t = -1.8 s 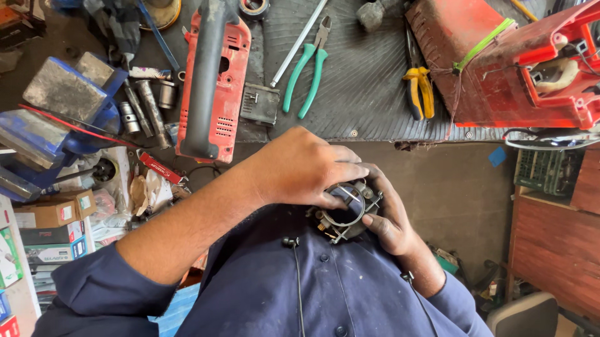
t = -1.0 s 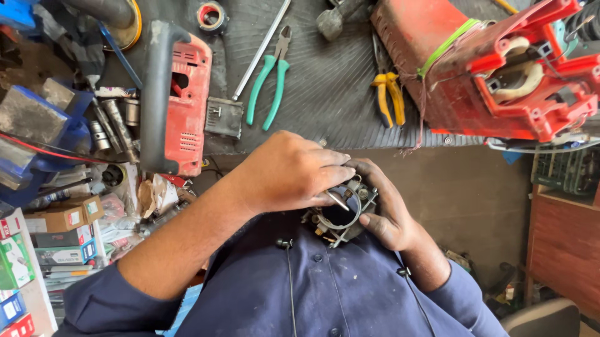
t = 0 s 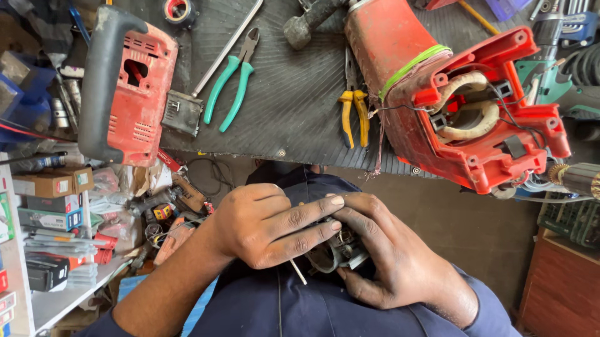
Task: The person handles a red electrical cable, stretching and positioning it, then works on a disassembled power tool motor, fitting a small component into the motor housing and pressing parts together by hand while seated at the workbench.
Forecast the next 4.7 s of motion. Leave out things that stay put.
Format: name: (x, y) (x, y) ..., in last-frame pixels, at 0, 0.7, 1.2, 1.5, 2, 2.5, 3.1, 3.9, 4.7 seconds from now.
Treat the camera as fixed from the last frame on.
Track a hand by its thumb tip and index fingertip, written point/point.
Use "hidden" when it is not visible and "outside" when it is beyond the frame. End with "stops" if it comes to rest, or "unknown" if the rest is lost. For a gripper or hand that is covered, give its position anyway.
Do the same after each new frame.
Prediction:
gray motor brush holder ring: (337, 245) (344, 245) (340, 230) (338, 231) (342, 217) (337, 205) (336, 202) (328, 196) (324, 189)
small thin screwdriver: (292, 263) (300, 259) (301, 260) (308, 261) (305, 236) (316, 229) (312, 225) (301, 223) (300, 209)
left hand: (309, 234)/(335, 221) (319, 228)/(344, 218) (312, 229)/(339, 225) (317, 231)/(337, 226) (294, 251)/(298, 228) (300, 248)/(294, 243) (339, 249)/(299, 232) (334, 245)/(301, 232) (325, 235)/(294, 211)
right hand: (345, 274)/(337, 209) (369, 252)/(343, 188) (360, 240)/(339, 223) (350, 241)/(341, 239) (353, 234)/(340, 218) (345, 220)/(335, 207) (343, 219)/(335, 205) (338, 215)/(331, 206) (330, 206)/(325, 199)

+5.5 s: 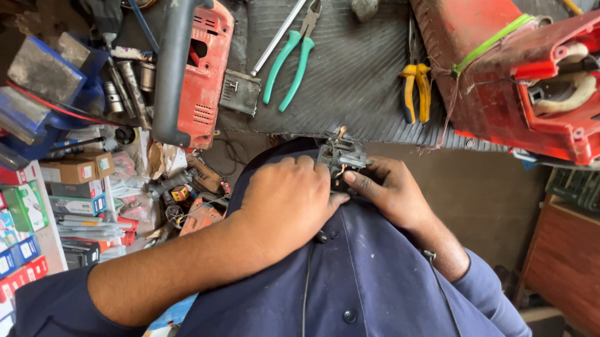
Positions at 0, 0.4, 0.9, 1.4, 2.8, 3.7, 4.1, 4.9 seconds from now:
gray motor brush holder ring: (342, 163) (331, 167) (332, 173) (335, 175) (380, 162) (405, 165) (409, 162) (413, 160)
small thin screwdriver: (330, 180) (306, 178) (312, 189) hidden hidden (373, 182) (385, 180) (383, 172)
left hand: (343, 206)/(312, 188) (326, 206)/(291, 182) (320, 211)/(292, 195) (296, 203)/(291, 199) (347, 191)/(344, 182) (383, 191)/(373, 180) (411, 200)/(376, 180) (409, 184)/(396, 170)
right hand: (348, 177)/(341, 173) (337, 181)/(328, 176) (346, 183)/(333, 184) (339, 189)/(336, 179) (378, 171)/(376, 158) (404, 175)/(403, 160) (407, 172)/(405, 156) (432, 157)/(408, 159)

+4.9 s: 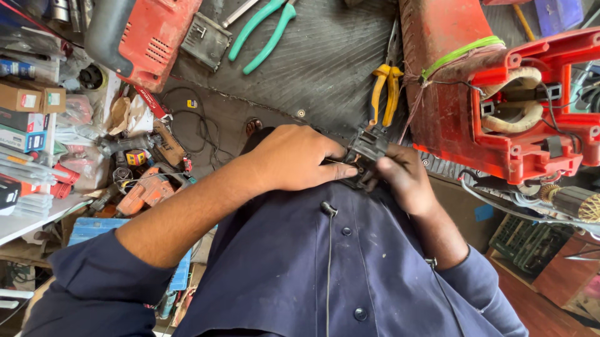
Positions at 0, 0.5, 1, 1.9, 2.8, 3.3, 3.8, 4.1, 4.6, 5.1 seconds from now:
gray motor brush holder ring: (364, 157) (362, 162) (363, 161) (383, 185) (380, 192) (384, 190) (382, 192) (369, 187) (372, 169) (406, 144)
small thin screwdriver: (330, 160) (339, 166) (348, 173) (372, 197) (373, 199) (374, 201) (368, 201) (362, 187) (349, 158) (261, 132)
left hand: (352, 177)/(345, 163) (343, 174)/(329, 168) (354, 197)/(339, 169) (372, 223)/(358, 194) (370, 227)/(360, 199) (367, 224)/(354, 203) (369, 228)/(351, 201) (360, 233)/(342, 197) (373, 205)/(369, 148) (307, 143)/(298, 98)
right hand: (383, 158)/(361, 159) (376, 158)/(361, 161) (373, 160)/(360, 166) (425, 183)/(381, 180) (375, 203)/(378, 191) (404, 194)/(378, 185) (389, 200)/(375, 191) (378, 193)/(366, 188) (393, 175)/(372, 166) (434, 186)/(418, 144)

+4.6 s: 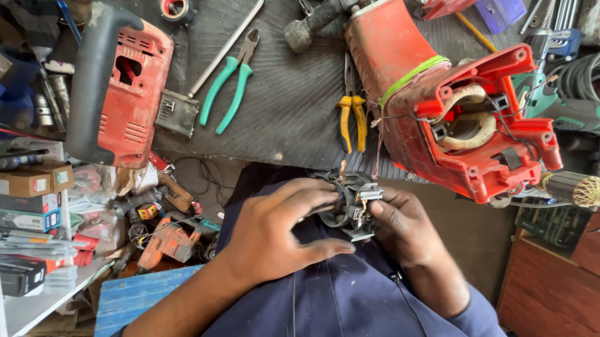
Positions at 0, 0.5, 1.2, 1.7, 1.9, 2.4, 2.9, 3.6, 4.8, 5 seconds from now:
gray motor brush holder ring: (349, 206) (369, 183) (251, 224) (231, 225) (233, 230) (231, 222) (247, 204) (313, 184) (351, 187) (350, 188)
small thin screwdriver: (317, 210) (224, 212) (160, 224) (146, 223) (151, 228) (152, 220) (189, 203) (253, 195) (297, 206) (299, 207)
left hand: (348, 251)/(334, 196) (271, 210)/(248, 178) (181, 281)/(215, 172) (167, 275)/(208, 174) (172, 280)/(211, 176) (174, 264)/(215, 170) (207, 230)/(241, 177) (279, 207)/(291, 181) (322, 206)/(333, 182) (325, 208)/(333, 186)
right hand: (375, 202)/(355, 195) (402, 221)/(381, 181) (289, 247)/(284, 213) (261, 258)/(260, 214) (261, 258)/(260, 214) (261, 259)/(264, 233) (267, 248)/(269, 210) (345, 218)/(328, 176) (391, 218)/(361, 180) (389, 217)/(365, 183)

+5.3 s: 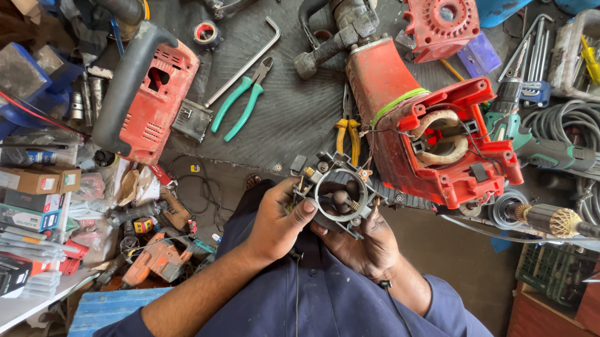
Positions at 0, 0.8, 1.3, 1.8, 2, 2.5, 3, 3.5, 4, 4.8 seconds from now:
gray motor brush holder ring: (337, 192) (338, 190) (328, 191) (322, 195) (320, 197) (313, 209) (325, 212) (324, 206) (325, 193) (277, 164)
small thin screwdriver: (289, 206) (289, 201) (310, 209) (306, 209) (301, 212) (288, 222) (317, 232) (304, 212) (279, 203) (217, 178)
left hand: (310, 204)/(323, 193) (308, 206)/(315, 181) (298, 218)/(299, 207) (303, 220)/(301, 209) (306, 218)/(295, 210) (301, 236)/(291, 217) (317, 221)/(323, 214) (325, 211)/(323, 204) (315, 212)/(306, 195) (258, 186)/(261, 174)
right hand: (372, 220)/(350, 186) (367, 214)/(352, 194) (343, 198)/(330, 188) (332, 199)/(320, 194) (330, 201)/(319, 195) (328, 207)/(313, 204) (331, 202)/(314, 202) (336, 201)/(318, 205) (347, 204)/(328, 191) (296, 194)/(297, 171)

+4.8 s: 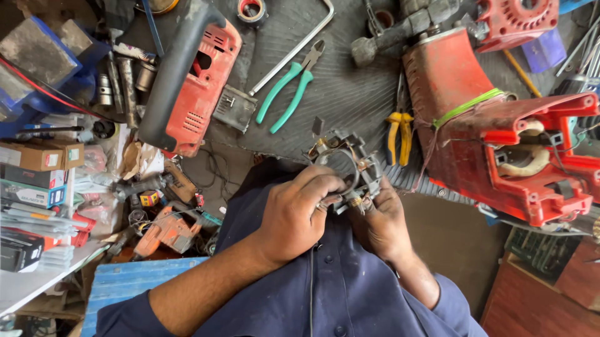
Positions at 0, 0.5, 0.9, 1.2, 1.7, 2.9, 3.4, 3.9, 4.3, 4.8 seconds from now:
gray motor brush holder ring: (345, 168) (327, 187) (315, 220) (319, 244) (358, 220) (422, 241) (422, 241) (428, 250) (426, 256) (415, 218)
small thin screwdriver: (288, 185) (245, 169) (261, 214) (271, 216) (317, 195) (393, 244) (403, 251) (409, 258) (404, 263) (406, 273)
left hand: (330, 195)/(339, 184) (285, 194)/(291, 142) (294, 251)/(313, 187) (288, 257)/(332, 207) (345, 222)/(355, 181) (389, 255)/(385, 244) (397, 260)/(394, 248) (401, 271)/(397, 257) (402, 271)/(394, 263) (400, 284)/(387, 274)
right hand: (362, 199)/(355, 171) (347, 219)/(347, 177) (333, 282)/(362, 175) (334, 324)/(335, 192) (329, 261)/(421, 171) (388, 271)/(435, 218) (401, 270)/(423, 214) (404, 268)/(434, 226) (405, 276)/(430, 231) (433, 268)/(450, 230)

